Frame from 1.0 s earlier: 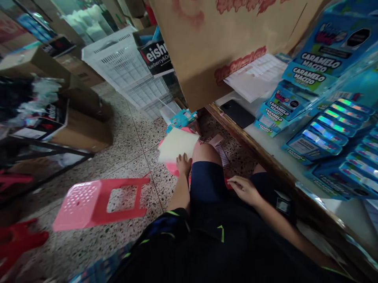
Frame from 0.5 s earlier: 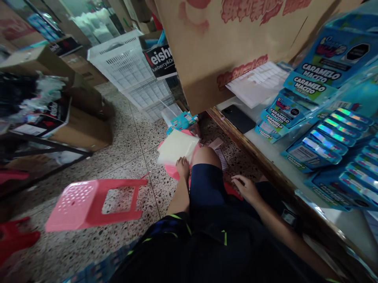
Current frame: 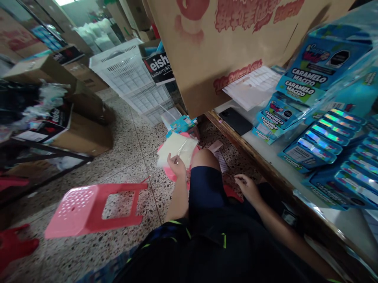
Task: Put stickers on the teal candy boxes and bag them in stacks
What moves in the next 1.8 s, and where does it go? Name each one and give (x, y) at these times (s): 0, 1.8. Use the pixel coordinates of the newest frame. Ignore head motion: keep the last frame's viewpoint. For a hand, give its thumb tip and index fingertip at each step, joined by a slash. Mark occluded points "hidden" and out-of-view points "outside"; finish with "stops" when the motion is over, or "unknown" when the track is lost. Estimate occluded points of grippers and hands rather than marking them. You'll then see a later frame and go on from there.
small bundle of clear plastic bags: (180, 150) (227, 151)
left hand: (177, 156)/(171, 154) (207, 152)/(206, 155)
right hand: (236, 179)/(233, 179) (245, 173)/(239, 170)

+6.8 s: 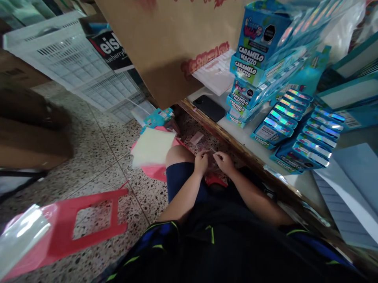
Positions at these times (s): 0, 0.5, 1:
clear plastic bag: (210, 156) (212, 151) (207, 147)
left hand: (207, 155)/(211, 152) (211, 151)/(211, 147) (214, 155)/(217, 153)

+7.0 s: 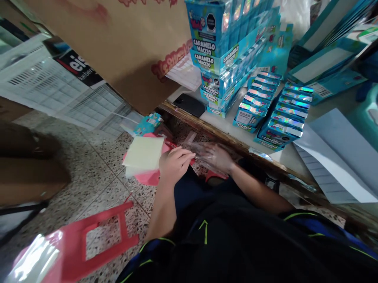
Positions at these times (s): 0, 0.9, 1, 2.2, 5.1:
clear plastic bag: (209, 157) (209, 163) (213, 159) (176, 154) (195, 164)
left hand: (191, 157)/(196, 156) (194, 161)/(200, 153) (201, 164)/(205, 158) (144, 153)/(146, 151) (153, 143)/(161, 143)
right hand: (210, 148)/(201, 153) (207, 163)/(194, 157) (205, 166)/(194, 162) (257, 116)/(236, 113) unknown

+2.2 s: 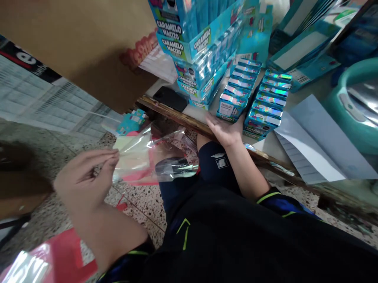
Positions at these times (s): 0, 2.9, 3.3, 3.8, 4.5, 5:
teal candy box tray: (237, 90) hidden hidden (241, 220) (243, 208) (232, 205)
clear plastic bag: (157, 156) (171, 167) (163, 168) (163, 149) (199, 148) (177, 138)
left hand: (119, 159)/(120, 157) (119, 149)/(128, 148) (110, 143)/(113, 139) (112, 125)/(113, 120) (177, 203)/(195, 170) (184, 159)/(192, 161)

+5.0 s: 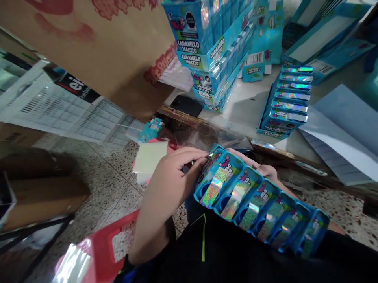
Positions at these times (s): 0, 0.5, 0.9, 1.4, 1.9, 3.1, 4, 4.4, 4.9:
teal candy box tray: (260, 202) (256, 198) (254, 197) (219, 175) (217, 185) (234, 179) (237, 186) (236, 199) (188, 189)
clear plastic bag: (201, 138) (205, 124) (201, 123) (201, 107) (186, 119) (216, 123) (207, 113) (216, 124) (156, 160)
left hand: (208, 157)/(215, 160) (205, 147)/(213, 155) (207, 158)/(212, 158) (183, 147)/(190, 146) (201, 166)/(201, 163) (210, 166)/(207, 154) (213, 193)/(213, 191) (202, 181)/(204, 143) (159, 179)/(168, 177)
right hand: (254, 174)/(227, 152) (252, 170)/(224, 150) (251, 169)/(226, 149) (237, 166)/(224, 138) (229, 166)/(216, 147) (237, 152)/(230, 145) (253, 163)/(253, 136) (256, 171)/(252, 147) (184, 164)/(185, 160)

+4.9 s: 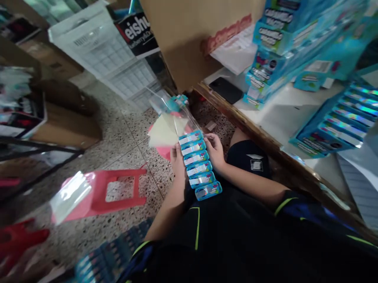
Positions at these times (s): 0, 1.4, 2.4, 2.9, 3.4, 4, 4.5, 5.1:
teal candy box tray: (198, 164) (206, 153) (201, 151) (199, 151) (199, 152) (196, 148) (194, 147) (271, 136)
clear plastic bag: (180, 126) (202, 141) (198, 144) (197, 145) (199, 150) (197, 150) (194, 150) (265, 146)
left hand: (177, 144)/(183, 147) (194, 171)/(195, 172) (193, 173)/(194, 173) (194, 183)/(195, 183) (204, 184)/(198, 169) (191, 182)/(189, 161) unknown
right hand: (205, 139)/(205, 138) (222, 163)/(220, 167) (220, 166)/(222, 168) (213, 180)/(206, 162) (212, 180)/(205, 152) (211, 176)/(211, 145) (195, 152)/(199, 136) (262, 166)/(289, 138)

